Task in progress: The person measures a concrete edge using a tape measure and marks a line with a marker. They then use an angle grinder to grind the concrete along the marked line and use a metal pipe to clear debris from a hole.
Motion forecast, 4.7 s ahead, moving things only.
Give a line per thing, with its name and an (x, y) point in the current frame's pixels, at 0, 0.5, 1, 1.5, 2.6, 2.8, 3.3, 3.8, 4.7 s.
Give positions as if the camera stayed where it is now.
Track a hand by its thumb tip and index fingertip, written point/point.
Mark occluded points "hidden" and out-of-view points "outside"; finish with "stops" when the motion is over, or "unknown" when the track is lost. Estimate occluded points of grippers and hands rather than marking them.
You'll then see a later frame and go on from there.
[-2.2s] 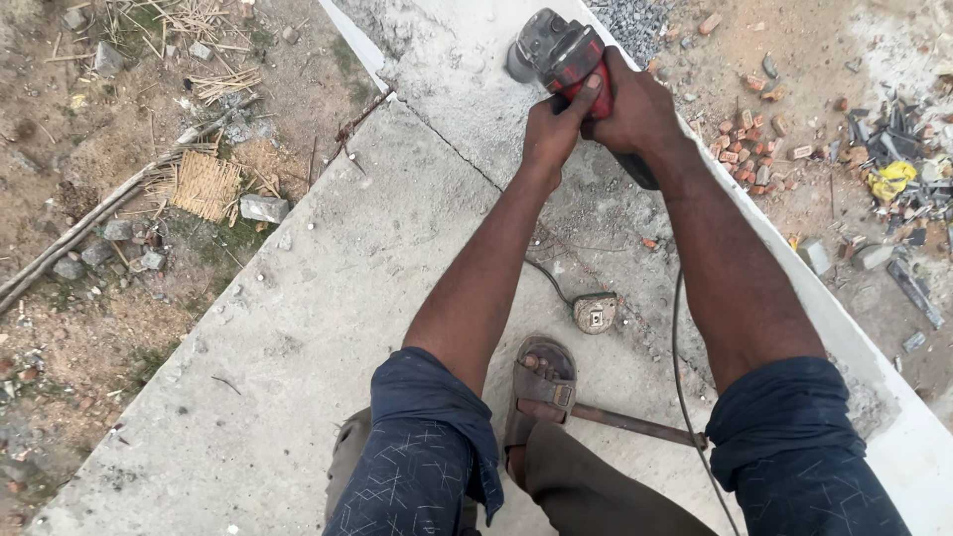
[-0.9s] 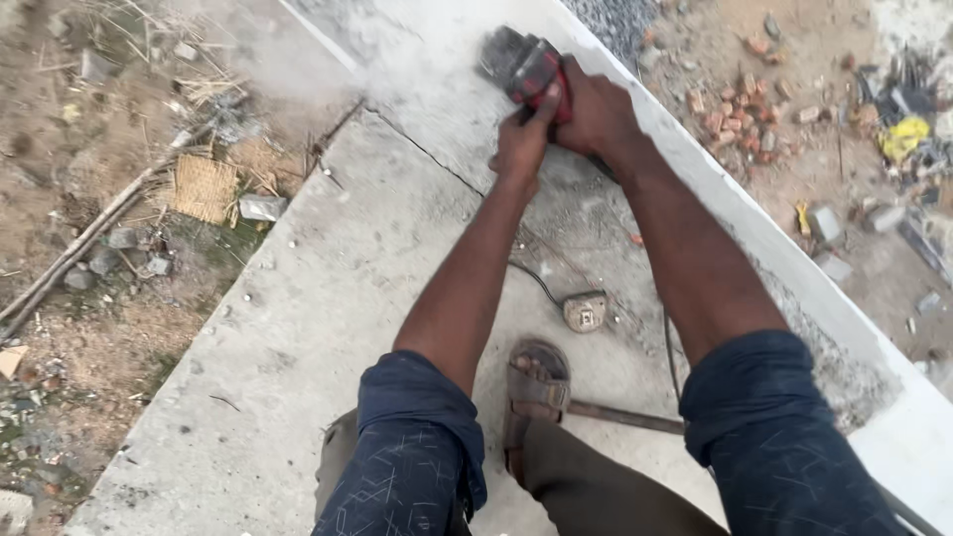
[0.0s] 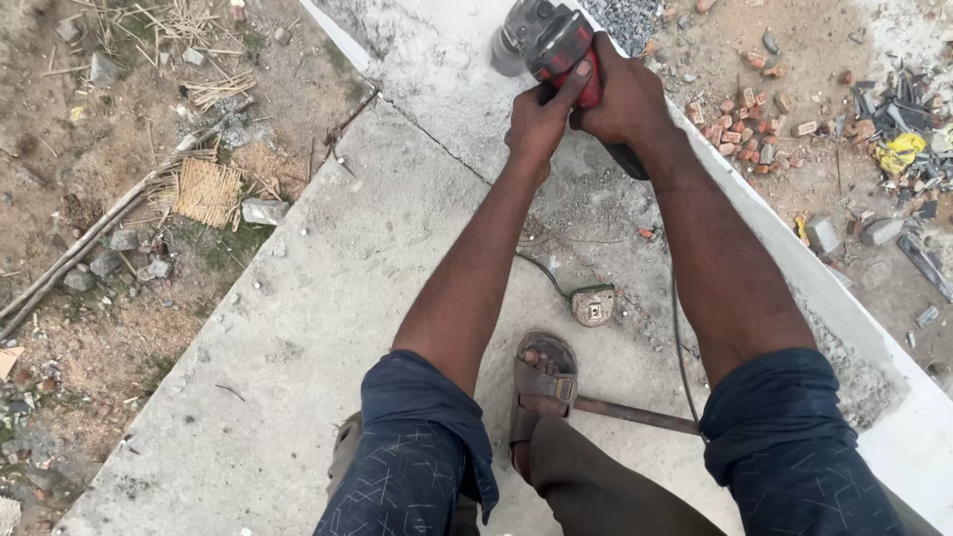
red and black angle grinder: (578, 71) (569, 80) (563, 83) (562, 85) (590, 63) (592, 65) (569, 86) (566, 90) (556, 91)
left hand: (585, 72)/(576, 94) (575, 82)/(562, 102) (570, 86)/(555, 105) (568, 87)/(552, 102) (595, 77)/(575, 76) (602, 73)/(588, 79) (579, 92)/(560, 114) (574, 99)/(556, 110) (570, 99)/(551, 114)
right hand: (575, 119)/(594, 41) (567, 127)/(583, 53) (563, 129)/(581, 55) (564, 129)/(582, 54) (570, 101)/(598, 24) (574, 82)/(600, 22) (551, 117)/(577, 64) (555, 117)/(575, 71) (550, 114)/(574, 76)

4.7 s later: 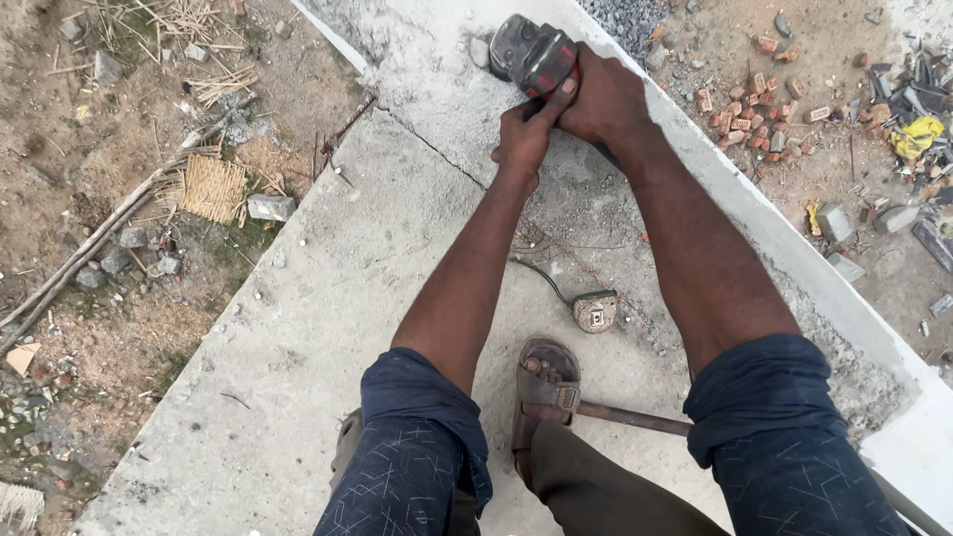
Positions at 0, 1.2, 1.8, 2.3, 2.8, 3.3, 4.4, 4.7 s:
red and black angle grinder: (560, 80) (557, 78) (560, 79) (559, 76) (549, 85) (553, 73) (555, 77) (643, 94)
left hand: (574, 90)/(554, 104) (571, 88)/(554, 104) (569, 90)/(554, 107) (573, 87)/(555, 105) (560, 87)/(552, 97) (560, 87)/(548, 98) (564, 80)/(553, 99) (662, 168)/(611, 104)
right hand: (553, 104)/(578, 65) (556, 109)/(571, 66) (553, 107)/(572, 64) (554, 105)/(570, 66) (543, 103)/(564, 70) (542, 101)/(563, 66) (542, 115)/(567, 71) (618, 117)/(636, 69)

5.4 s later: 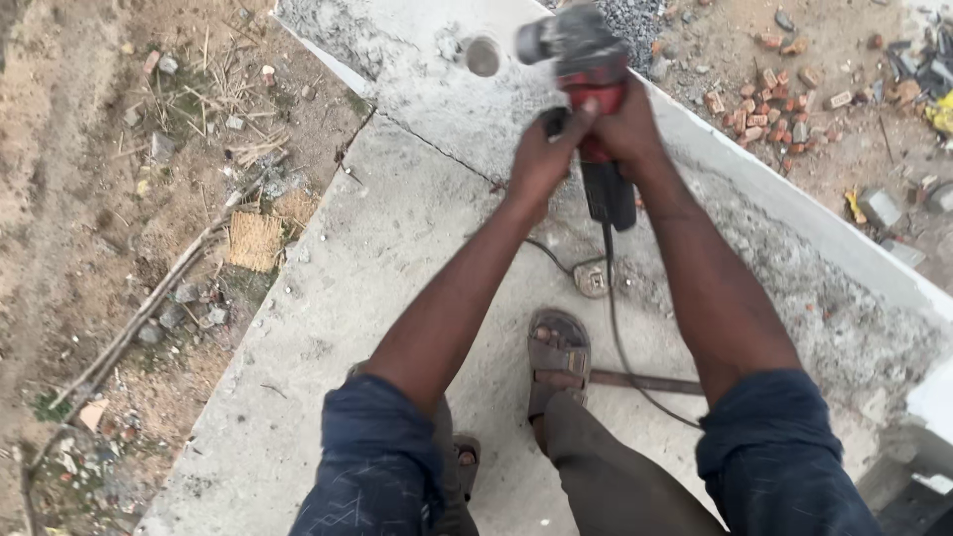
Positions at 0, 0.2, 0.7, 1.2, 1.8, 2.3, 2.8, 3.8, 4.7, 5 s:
red and black angle grinder: (594, 97) (528, 90) (522, 95) (514, 85) (516, 78) (726, 191) (868, 470) (705, 386) stops
left hand: (598, 105)/(571, 103) (543, 86)/(540, 113) (535, 96)/(521, 113) (526, 89)/(519, 117) (534, 85)/(514, 105) (640, 325)/(680, 278) outside/(812, 480) (674, 449)/(663, 398) (676, 448)/(673, 398) (689, 458)/(677, 411)
right hand: (579, 101)/(586, 77) (515, 99)/(536, 62) (506, 105)/(529, 72) (503, 102)/(528, 72) (508, 94)/(526, 66) (722, 168)/(707, 162) (880, 443)/(850, 419) (699, 382)/(692, 364) (700, 389)/(677, 370) (693, 385)/(670, 370)

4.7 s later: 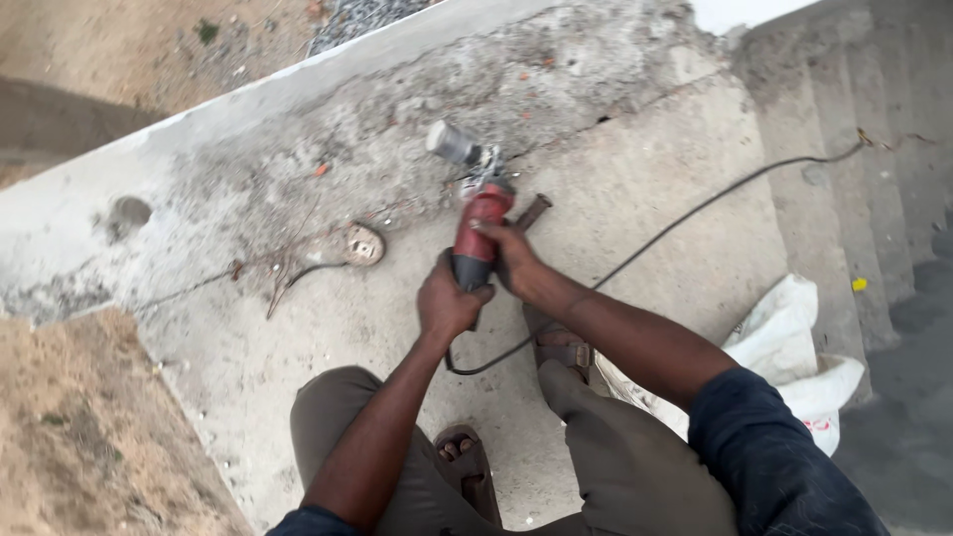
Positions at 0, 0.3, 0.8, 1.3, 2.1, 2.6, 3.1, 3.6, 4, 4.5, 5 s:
red and black angle grinder: (479, 226) (488, 217) (482, 218) (473, 222) (475, 231) (475, 237) (486, 242) (488, 233) (478, 131) (463, 47) (479, 37)
left hand: (491, 291)/(458, 255) (502, 289)/(472, 261) (498, 288)/(475, 267) (491, 285)/(465, 270) (489, 289)/(458, 272) (488, 292)/(465, 277) (498, 292)/(470, 274) (506, 292)/(473, 270) (513, 268)/(467, 233) (493, 262)/(458, 238) (492, 265)/(461, 243)
right hand: (477, 223)/(475, 219) (487, 220)/(477, 224) (473, 219)/(464, 220) (463, 219)/(457, 224) (473, 225)/(463, 234) (474, 229)/(464, 239) (483, 229)/(476, 237) (489, 226)/(483, 232) (465, 147)/(473, 100) (460, 76)/(477, 21) (471, 71)/(498, 7)

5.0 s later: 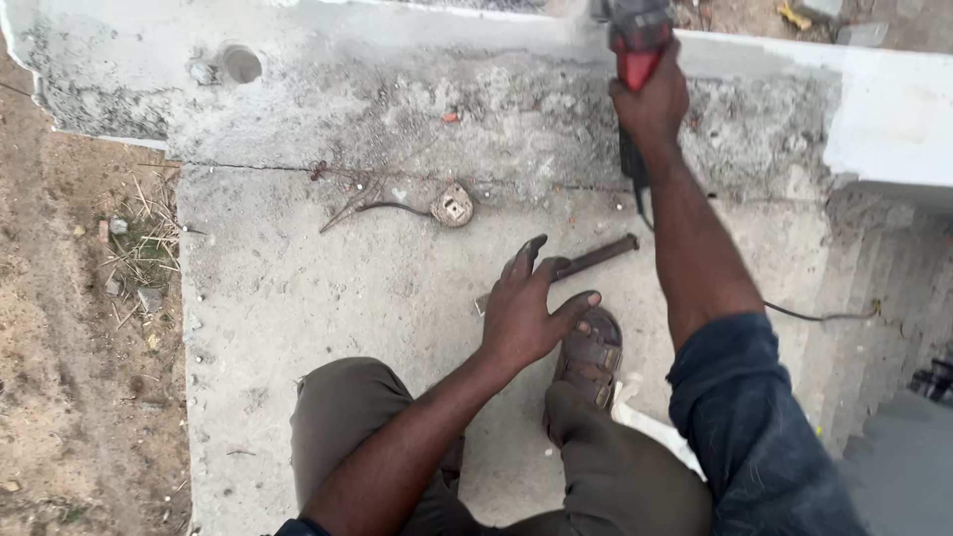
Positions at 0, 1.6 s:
red and black angle grinder: (637, 63) (658, 114)
left hand: (596, 303)/(562, 265) (515, 401)/(519, 401)
right hand: (612, 91)/(670, 43) (644, 103)/(670, 97)

